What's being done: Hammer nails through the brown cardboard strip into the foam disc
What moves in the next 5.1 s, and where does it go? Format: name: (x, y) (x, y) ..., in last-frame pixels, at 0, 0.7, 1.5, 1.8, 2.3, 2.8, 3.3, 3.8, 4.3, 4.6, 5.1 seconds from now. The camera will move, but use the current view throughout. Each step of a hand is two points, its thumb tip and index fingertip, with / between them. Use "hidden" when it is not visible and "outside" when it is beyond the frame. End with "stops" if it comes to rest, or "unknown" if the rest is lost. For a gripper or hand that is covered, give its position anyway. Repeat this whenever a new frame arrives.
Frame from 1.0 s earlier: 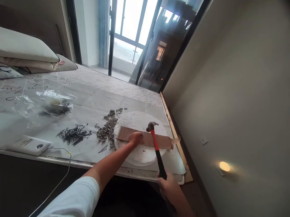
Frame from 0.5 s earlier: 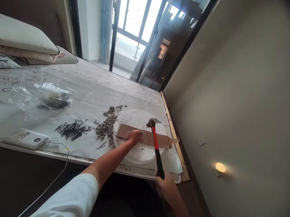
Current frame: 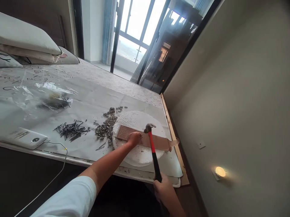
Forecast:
red and black claw hammer: (154, 155) (152, 156) (158, 163) (157, 168) (159, 167) (159, 166) (159, 164) (158, 164) (158, 163) (158, 163) (156, 155)
thin dark nail: hidden hidden hidden hidden hidden (133, 132) (143, 135) stops
left hand: (143, 135)/(141, 137) (141, 136)/(142, 137) (122, 127)/(124, 127) (100, 143)/(100, 145) (104, 139)/(104, 139) (139, 133)/(133, 135) (146, 132)/(143, 135) (147, 132)/(143, 136) unknown
right hand: (154, 180)/(155, 178) (152, 182)/(153, 180) (156, 190)/(156, 187) (154, 193)/(154, 189) (156, 192)/(155, 187) (155, 191)/(154, 186) (156, 190)/(154, 185) (156, 190)/(154, 185) (156, 190)/(154, 186) (157, 189)/(156, 184) (158, 182)/(159, 178)

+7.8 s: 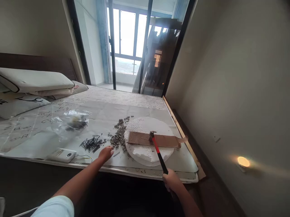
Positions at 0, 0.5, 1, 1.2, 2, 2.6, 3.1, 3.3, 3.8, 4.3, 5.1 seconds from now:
red and black claw hammer: (160, 156) (173, 158) (174, 158) (174, 158) (173, 157) (172, 151) (169, 147) (166, 150) (167, 146) (163, 150) (161, 152)
thin dark nail: (116, 154) (118, 151) (144, 135) (152, 135) (152, 136) (153, 139) (153, 138) (154, 139) (153, 137) hidden hidden
left hand: (114, 151)/(115, 150) (117, 151)/(118, 151) (146, 135)/(144, 138) (155, 134)/(153, 137) (155, 135)/(153, 138) (155, 136)/(153, 139) (154, 137)/(153, 140) (154, 137)/(153, 140) (154, 137)/(152, 140) (153, 138)/(152, 141) (148, 135)/(149, 135)
right hand: (162, 177)/(163, 174) (174, 176)/(174, 173) (174, 177)/(174, 175) (175, 178)/(173, 175) (175, 178)/(173, 175) (175, 173)/(174, 169) (171, 171)/(170, 168) (171, 171)/(170, 170) (171, 171)/(169, 169) (170, 172)/(169, 172) (166, 174)/(165, 173)

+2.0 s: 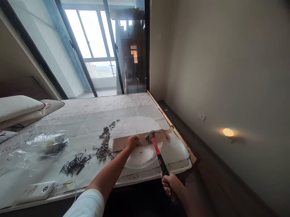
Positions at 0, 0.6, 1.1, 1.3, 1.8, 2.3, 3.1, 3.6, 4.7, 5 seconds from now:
red and black claw hammer: (159, 157) (156, 152) (152, 149) (151, 153) (151, 149) (147, 154) (147, 157) (149, 159) (148, 136) (148, 143)
left hand: (139, 138)/(138, 141) (140, 139)/(139, 143) (139, 140)/(139, 144) (139, 141)/(139, 144) (139, 141)/(139, 143) (138, 142)/(139, 145) (132, 140)/(132, 140) (132, 140)/(133, 140) (116, 182)/(122, 181) (115, 168)/(119, 166)
right hand: (164, 181)/(162, 177) (159, 177)/(159, 173) (155, 176)/(154, 174) (156, 177)/(155, 175) (157, 175)/(155, 175) (156, 177)/(154, 178) (153, 180)/(152, 180) (154, 183)/(154, 181) (154, 153)/(155, 151) (153, 156)/(154, 152)

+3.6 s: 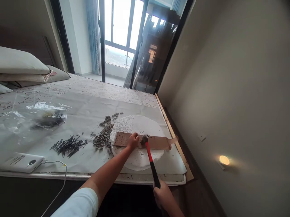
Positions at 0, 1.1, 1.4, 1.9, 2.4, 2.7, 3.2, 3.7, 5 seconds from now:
red and black claw hammer: (151, 162) (155, 140) (152, 145) (152, 148) stops
left hand: (137, 137)/(138, 138) (117, 177)/(123, 177) (121, 162)/(124, 161) unknown
right hand: (154, 189)/(154, 186) (159, 158)/(159, 155) (155, 160)/(156, 156) (129, 172)/(132, 156) (111, 178)/(115, 161) (144, 154)/(141, 151) (141, 145)/(142, 142) (141, 144)/(141, 142) unknown

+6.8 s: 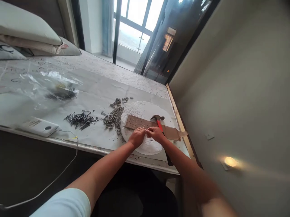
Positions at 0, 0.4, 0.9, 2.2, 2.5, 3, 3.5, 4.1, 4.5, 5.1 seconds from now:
right hand: (147, 130)/(147, 133) (152, 129)/(152, 131) (152, 128)/(150, 128) (151, 126)/(149, 126) (151, 127)/(149, 128) (152, 125)/(150, 124) (145, 130)/(145, 132) (148, 126)/(147, 128) (145, 129)/(146, 128) (146, 128)/(147, 126)

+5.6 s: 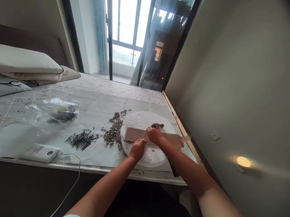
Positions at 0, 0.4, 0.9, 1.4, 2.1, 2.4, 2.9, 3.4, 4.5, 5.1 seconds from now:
left hand: (145, 142)/(146, 142) (145, 142)/(146, 142) (145, 142)/(147, 143) (144, 143)/(147, 142) (143, 143)/(147, 142) (141, 139)/(143, 139) (137, 138)/(137, 140) (138, 139)/(138, 141) (136, 136)/(136, 138) (136, 144)/(136, 146)
right hand: (149, 134)/(148, 132) (147, 140)/(146, 141) (146, 140)/(147, 141) (147, 136)/(145, 137) (145, 139)/(146, 137) (144, 138)/(145, 138) (146, 138)/(145, 137) (145, 137)/(144, 137) (143, 132)/(144, 134) (137, 140)/(136, 142)

